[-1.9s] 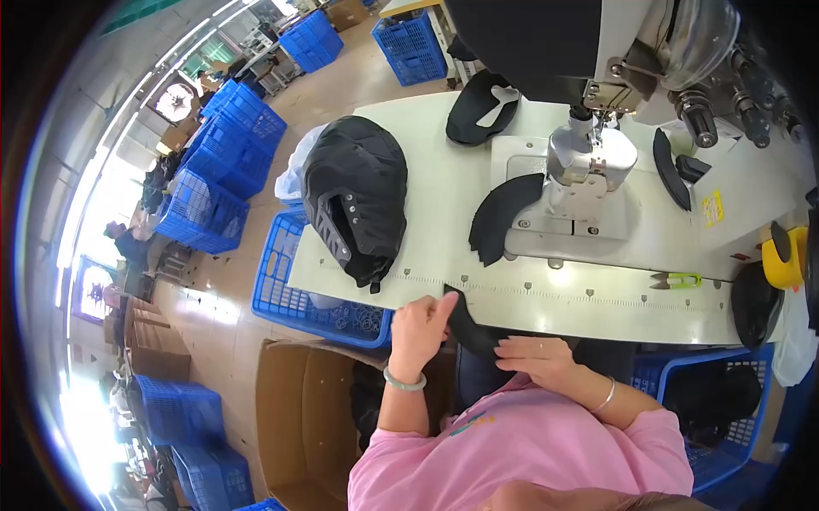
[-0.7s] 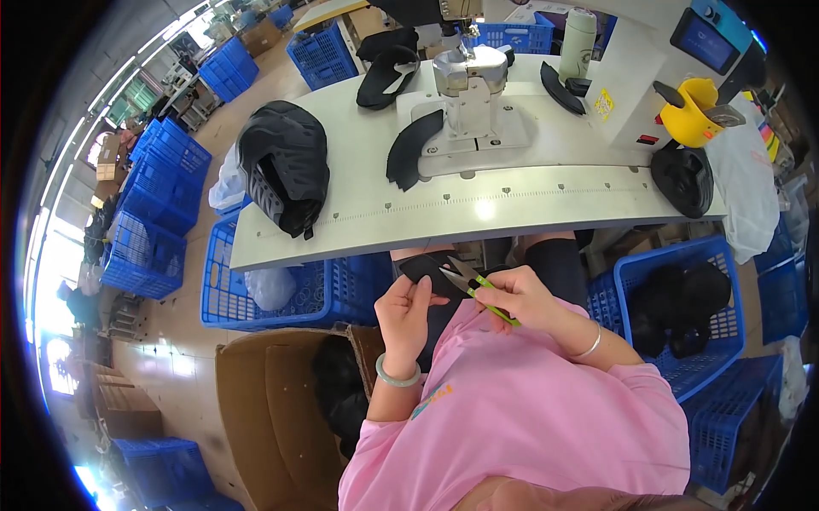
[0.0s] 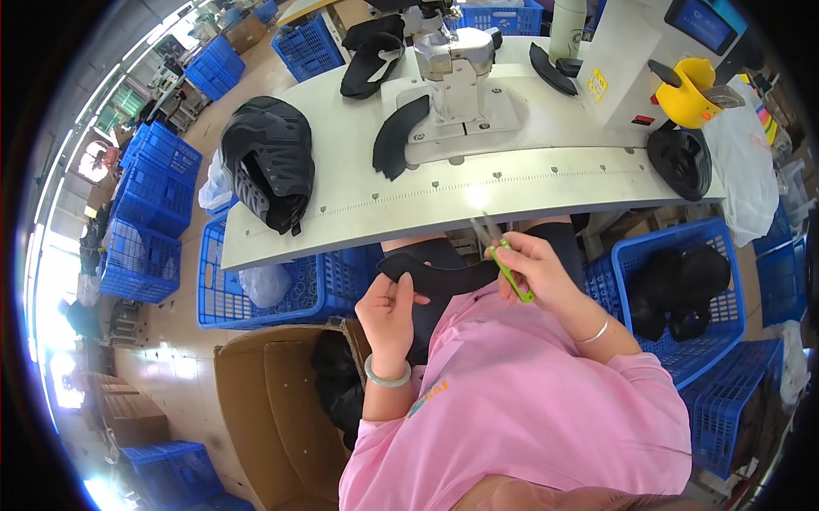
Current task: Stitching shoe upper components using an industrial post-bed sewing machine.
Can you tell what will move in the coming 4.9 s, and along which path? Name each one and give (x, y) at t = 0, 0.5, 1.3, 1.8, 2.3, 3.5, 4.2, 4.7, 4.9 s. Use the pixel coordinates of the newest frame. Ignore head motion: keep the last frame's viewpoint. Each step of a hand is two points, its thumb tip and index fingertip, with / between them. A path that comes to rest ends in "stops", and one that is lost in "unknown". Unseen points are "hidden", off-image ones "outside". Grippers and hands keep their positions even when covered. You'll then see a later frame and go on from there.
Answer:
curved black fabric strip: (439, 281) (446, 284) (427, 288) (384, 287) (455, 303) (461, 305) (449, 295) (440, 276) (440, 276)
green thread snips: (503, 259) (458, 281) (561, 216) (605, 186) (473, 245) (470, 256) (508, 264) (535, 245) (512, 263)
left hand: (409, 273)/(417, 266) (438, 285)/(435, 274) (397, 270)/(402, 267) (355, 269)/(361, 278) (430, 280)/(429, 257) (442, 281)/(438, 261) (419, 271)/(414, 249) (446, 278)/(446, 274) (445, 277)/(444, 275)
right hand: (496, 251)/(489, 260) (456, 284)/(462, 271) (533, 212)/(535, 212) (588, 185)/(597, 189) (452, 240)/(460, 232) (467, 265)/(467, 244) (482, 269)/(484, 266) (515, 230)/(517, 231) (487, 281)/(495, 261)

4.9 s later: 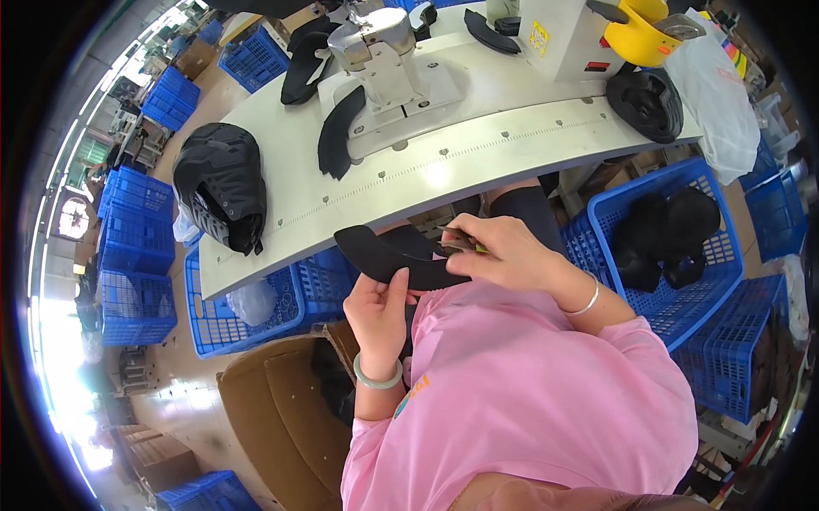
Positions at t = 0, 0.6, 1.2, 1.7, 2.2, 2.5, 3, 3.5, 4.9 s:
curved black fabric strip: (399, 268) (392, 271) (392, 271) (352, 276) (351, 280) (346, 281) (362, 274) (389, 283) (371, 290)
green thread snips: (468, 243) (468, 227) (477, 221) (493, 199) (447, 248) (471, 225) (444, 258) (455, 262) (556, 117)
left hand: (404, 268)/(403, 266) (398, 273)/(397, 274) (398, 273)/(398, 274) (360, 274)/(360, 276) (360, 278)/(361, 277) (351, 278)/(354, 278) (369, 273)/(370, 272) (389, 284)/(391, 273) (354, 272)/(370, 282)
right hand: (447, 266)/(455, 242) (454, 246)/(461, 236) (456, 234)/(457, 218) (492, 206)/(498, 197) (421, 266)/(425, 253) (458, 224)/(470, 220) (438, 251)/(435, 244) (426, 284)/(414, 278) (497, 138)/(493, 104)

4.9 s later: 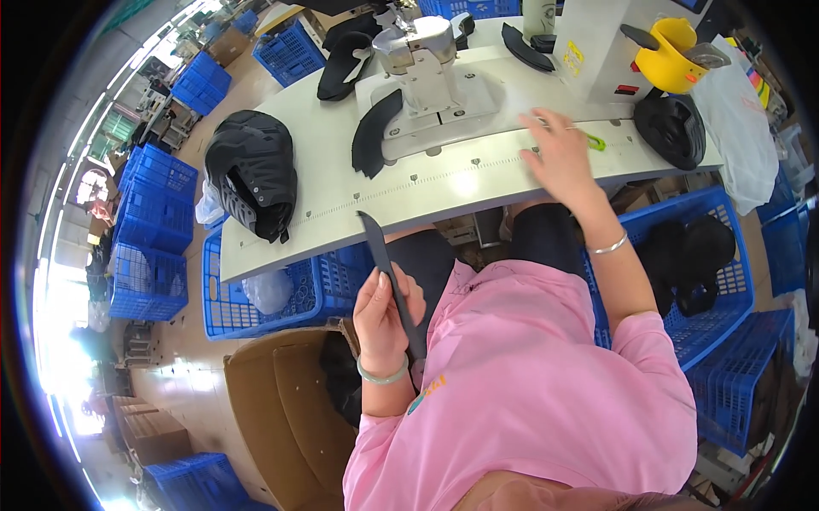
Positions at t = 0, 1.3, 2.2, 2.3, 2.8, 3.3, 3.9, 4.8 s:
curved black fabric strip: (394, 287) (412, 239) (402, 198) (401, 199) (376, 173) (381, 104) (391, 75) (397, 69)
black shoe upper: (669, 129) (665, 131) (664, 142) (646, 148) (473, 177) (422, 55) (431, 52) (435, 54)
left hand: (379, 269)/(394, 280) (398, 208)/(404, 190) (414, 186)/(405, 154) (412, 185)/(404, 156) (384, 162)/(376, 128) (396, 104)/(399, 69) (398, 83)/(405, 59) (403, 85)/(408, 56)
right hand: (525, 153)/(523, 119) (692, 129)/(692, 127) (705, 133)/(710, 142) (691, 142)/(693, 144) (508, 157)/(492, 153) (472, 90)/(443, 70) (494, 85)/(442, 60) (496, 79)/(449, 59)

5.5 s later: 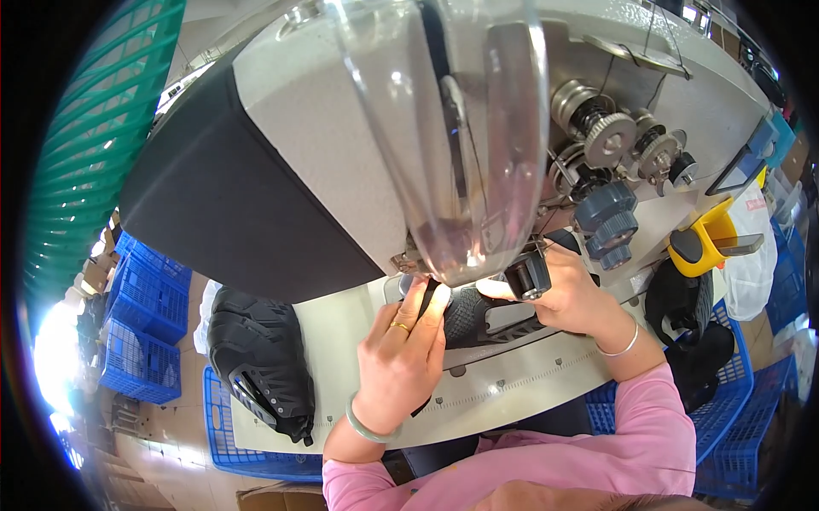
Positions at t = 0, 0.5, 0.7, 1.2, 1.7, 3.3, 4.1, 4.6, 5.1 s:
curved black fabric strip: (425, 307) (426, 307) (426, 307) (417, 378) (421, 312) (428, 303) (459, 353) (477, 347) (482, 347)
black shoe upper: (479, 317) (479, 316) (480, 316) (473, 323) (473, 318) (470, 300) (483, 299) stops
left hand: (434, 321)/(443, 291) (435, 324)/(444, 295) (434, 324)/(444, 293) (422, 313)/(427, 291) (429, 327)/(437, 302) (435, 315)/(435, 293) (418, 341)/(443, 307) (423, 338)/(448, 304) (424, 342)/(447, 307)
right hand: (530, 293)/(486, 288) (537, 293)/(485, 287) (539, 291)/(489, 285) (522, 304)/(474, 289) (521, 305)/(477, 287) (511, 288)/(472, 281) (486, 268)/(480, 258) (492, 259)/(477, 253) (493, 267)/(474, 257)

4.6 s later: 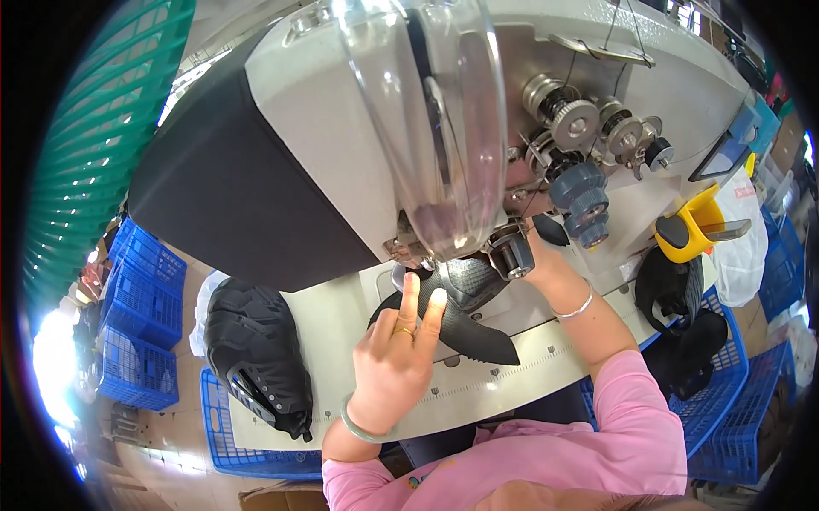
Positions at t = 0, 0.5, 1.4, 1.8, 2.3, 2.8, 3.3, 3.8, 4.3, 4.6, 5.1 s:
curved black fabric strip: (468, 337) (473, 337) (474, 337) (473, 337) (476, 333) (458, 310) (479, 326) (480, 322) (476, 315) (454, 305) (475, 317)
black shoe upper: (471, 282) (473, 287) (478, 297) (477, 296) (479, 297) (489, 315) (491, 307) (492, 303) (487, 280) (484, 295) (479, 285)
left hand: (416, 330)/(439, 296) (417, 334)/(438, 298) (419, 335)/(437, 299) (418, 334)/(437, 299) (417, 327)/(435, 294) (414, 306)/(410, 300) (427, 323)/(434, 300) (428, 322)/(437, 293) (423, 311)/(434, 288) (416, 305)/(420, 280) (423, 315)/(433, 294)
right hand: (480, 251)/(465, 245) (482, 259)/(463, 249) (465, 260)/(447, 243) (453, 251)/(433, 231) (484, 301)/(466, 270) (502, 308)/(462, 300) (480, 318)/(467, 305) (476, 315)/(467, 301) (475, 306)/(463, 294) (498, 306)/(455, 291) (475, 316)/(465, 298)

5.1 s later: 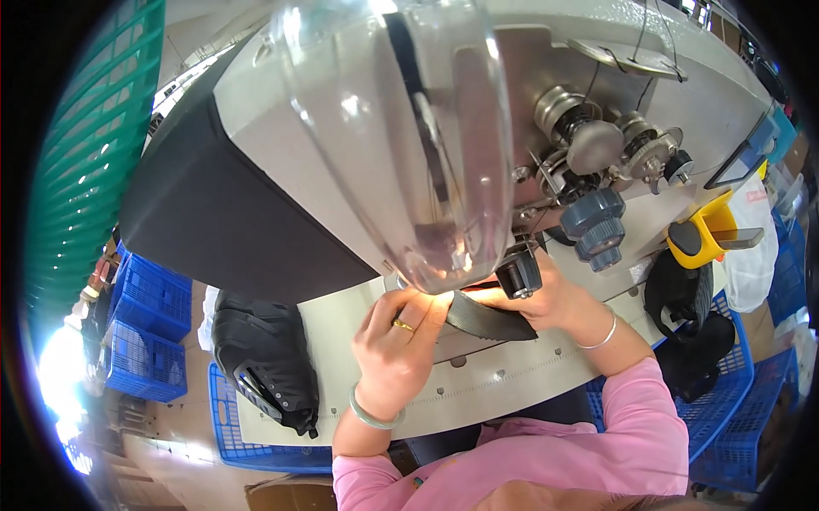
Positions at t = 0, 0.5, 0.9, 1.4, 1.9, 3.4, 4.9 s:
curved black fabric strip: (481, 319) (476, 315) (458, 309) (476, 314) (474, 309) (466, 310) (466, 309)
black shoe upper: (486, 287) (487, 281) (551, 242) (541, 242) (550, 243) (543, 253) (541, 253)
left hand: (429, 317)/(439, 297) (424, 311)/(436, 292) (422, 303)/(421, 285) (427, 316)/(440, 296) (426, 307)/(438, 288) (424, 315)/(435, 294) (425, 317)/(431, 299)
right hand: (481, 318)/(472, 300) (476, 305)/(464, 289) (496, 306)/(459, 294) (478, 305)/(466, 282) (482, 302)/(470, 290) (478, 315)/(467, 299) (475, 318)/(457, 300)

